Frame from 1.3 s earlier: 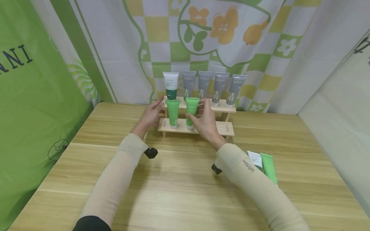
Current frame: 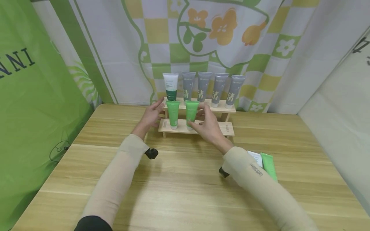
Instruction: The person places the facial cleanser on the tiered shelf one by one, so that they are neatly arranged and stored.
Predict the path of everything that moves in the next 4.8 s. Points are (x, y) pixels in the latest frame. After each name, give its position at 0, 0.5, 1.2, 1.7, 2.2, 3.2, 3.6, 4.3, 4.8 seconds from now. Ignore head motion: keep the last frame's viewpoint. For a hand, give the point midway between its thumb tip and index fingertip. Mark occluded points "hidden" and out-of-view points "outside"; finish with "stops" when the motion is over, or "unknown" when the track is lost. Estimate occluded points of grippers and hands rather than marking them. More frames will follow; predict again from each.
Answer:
light green cleanser tube: (269, 168) (269, 168) (269, 168) (269, 168) (269, 168) (271, 169) (270, 169) (268, 164) (254, 151)
right hand: (195, 115) (212, 121) (254, 137) (270, 150) (277, 160) (271, 163) (270, 163) (268, 156) (254, 143)

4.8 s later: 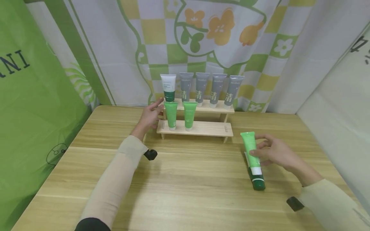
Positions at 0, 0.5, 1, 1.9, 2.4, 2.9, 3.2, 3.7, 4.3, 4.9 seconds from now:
light green cleanser tube: (252, 153) (238, 137) (222, 125) (208, 114) stops
right hand: (253, 143) (240, 129) (226, 119) (213, 111) (212, 112) (211, 113) (211, 113) (213, 115) (233, 128) (259, 148)

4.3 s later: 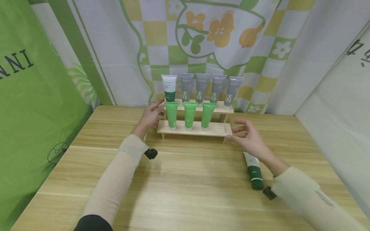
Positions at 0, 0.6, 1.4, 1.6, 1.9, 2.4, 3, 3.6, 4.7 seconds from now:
white and dark green cleanser tube: (254, 170) (254, 170) (254, 170) (254, 170) (253, 170) (252, 169) (247, 151) (235, 127) (224, 118)
right hand: (232, 128) (258, 148) (258, 161) (256, 162) (256, 162) (253, 161) (249, 143) (240, 121) (230, 116)

